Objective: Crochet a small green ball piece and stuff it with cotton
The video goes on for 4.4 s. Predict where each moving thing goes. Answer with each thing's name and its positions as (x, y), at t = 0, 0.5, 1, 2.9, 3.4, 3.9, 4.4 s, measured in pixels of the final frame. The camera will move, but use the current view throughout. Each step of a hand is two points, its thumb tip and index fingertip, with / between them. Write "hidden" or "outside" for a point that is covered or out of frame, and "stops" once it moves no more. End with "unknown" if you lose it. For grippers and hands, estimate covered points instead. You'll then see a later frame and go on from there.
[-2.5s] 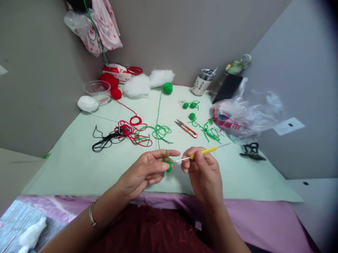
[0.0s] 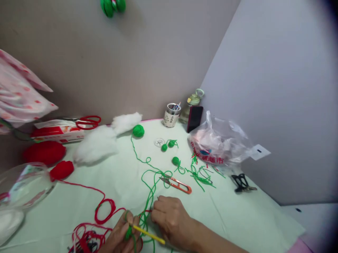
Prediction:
yellow-handled crochet hook: hidden hidden (153, 236) (144, 226) outside outside (189, 194)
small green crochet piece with trailing yarn: hidden hidden (130, 237) (125, 227) outside (171, 237) (166, 199)
right hand: (156, 218)/(159, 231) (155, 220)/(156, 224) (158, 219)/(156, 227) (149, 220)/(150, 235) outside/(156, 251) (180, 240)/(179, 240) (168, 195)/(171, 193)

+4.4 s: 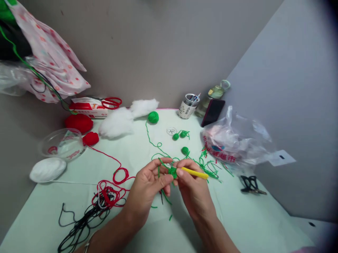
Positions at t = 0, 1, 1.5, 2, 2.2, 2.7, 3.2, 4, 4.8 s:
yellow-handled crochet hook: (194, 173) (198, 183) (209, 177) (198, 192) (216, 179) (205, 178) (208, 167) (214, 198) (187, 216)
small green crochet piece with trailing yarn: (173, 173) (171, 175) (170, 177) (172, 179) (174, 180) (177, 178) (174, 177) (174, 175) (175, 178)
left hand: (178, 173)/(173, 162) (174, 170)/(167, 155) (175, 172)/(169, 155) (177, 174)/(173, 158) (179, 176)/(181, 166) (180, 179)/(176, 160) (176, 172)/(175, 159) (176, 174)/(171, 157) (180, 176)/(176, 162)
right hand: (176, 169)/(178, 170) (176, 175)/(171, 174) (186, 174)/(177, 176) (181, 175)/(174, 173) (193, 172)/(186, 172) (185, 172)/(180, 172) (196, 165)/(187, 171) (189, 184)/(180, 184) (178, 188)/(170, 183)

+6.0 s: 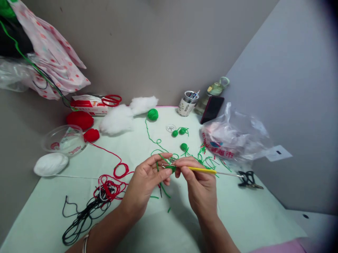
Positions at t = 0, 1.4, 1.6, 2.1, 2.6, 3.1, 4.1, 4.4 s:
yellow-handled crochet hook: (200, 169) (204, 170) (188, 196) (202, 171) (210, 167) (197, 208) (205, 167) (192, 170)
left hand: (175, 168)/(173, 156) (176, 167)/(175, 155) (177, 170)/(175, 156) (175, 167)/(173, 155) (172, 164)/(175, 158) (176, 169)/(173, 155) (174, 168)/(174, 161) (173, 162)/(171, 167)
right hand: (182, 166)/(177, 166) (189, 165)/(180, 167) (176, 174)/(169, 169) (184, 165)/(176, 166) (195, 164)/(185, 167) (178, 180)/(169, 173) (189, 164)/(181, 166) (172, 172)/(169, 164)

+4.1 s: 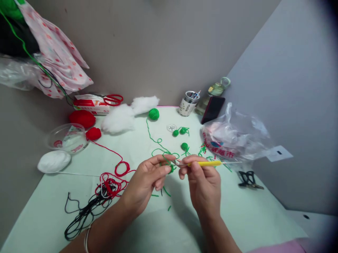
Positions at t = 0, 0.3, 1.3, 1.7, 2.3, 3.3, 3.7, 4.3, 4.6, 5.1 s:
yellow-handled crochet hook: (205, 164) (192, 167) (167, 177) (154, 195) (160, 198) stops
small green crochet piece with trailing yarn: (171, 168) (170, 169) (152, 167) (154, 171) (153, 172) (152, 172) (153, 173) (151, 174) (152, 171) (154, 171)
left hand: (175, 165)/(175, 159) (173, 160)/(172, 165) (157, 168)/(153, 168) (159, 178)/(155, 176) (156, 169)/(159, 173) (154, 169)/(151, 169) (157, 172)/(153, 171) (154, 168)/(152, 171) (155, 167)/(156, 169) (155, 169)/(152, 170)
right hand: (189, 162)/(182, 164) (172, 169)/(170, 162) (160, 159)/(161, 168) (160, 163)/(166, 172) (155, 174)/(153, 179) (158, 170)/(153, 171) (158, 168)/(155, 171) (162, 160)/(163, 165) (153, 176)/(152, 181) (158, 169)/(154, 171)

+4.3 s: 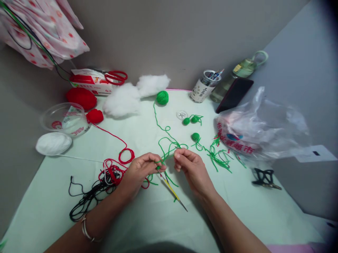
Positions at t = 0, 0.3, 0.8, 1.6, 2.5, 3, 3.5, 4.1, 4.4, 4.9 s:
orange thread snips: (192, 158) (192, 158) (192, 158) (192, 158) (192, 158) (192, 158) (192, 158) (192, 158) (185, 153) (192, 165)
left hand: (163, 161)/(160, 163) (163, 160)/(164, 161) (164, 162)/(160, 162) (165, 161)/(163, 163) (166, 164)/(163, 167) (164, 164)/(156, 163) (164, 162)/(161, 163) (165, 163)/(158, 158) (159, 159)/(154, 157) (159, 163)/(155, 159)
right hand: (173, 153)/(173, 158) (162, 171)/(160, 176) (168, 163)/(162, 164) (164, 166)/(160, 166) (164, 164)/(165, 169) (167, 164)/(167, 170) (167, 164)/(167, 171) (181, 157)/(180, 163) (191, 159)/(188, 158) (192, 170)/(187, 168)

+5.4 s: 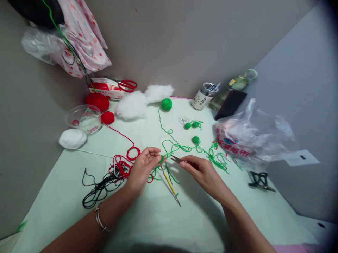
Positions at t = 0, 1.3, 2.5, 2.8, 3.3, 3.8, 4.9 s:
yellow-handled crochet hook: (170, 184) (199, 162) (246, 150) (256, 153) (248, 171) (233, 168) (222, 161)
small green crochet piece with trailing yarn: (161, 160) (171, 163) (229, 148) (235, 147) (220, 155) (206, 151) (193, 150)
orange thread snips: (181, 162) (188, 156) (188, 156) (188, 156) hidden hidden hidden
left hand: (165, 155)/(160, 152) (179, 164)/(173, 161) (168, 153)/(166, 144) (130, 116)/(120, 108) (194, 114)/(204, 141) (212, 148)/(202, 140) (200, 149)/(188, 136)
right hand: (178, 162)/(177, 167) (184, 161)/(178, 162) (248, 146)/(234, 146) (253, 146)/(237, 147) (232, 157)/(223, 158) (212, 153)/(208, 156) (196, 152)/(199, 152)

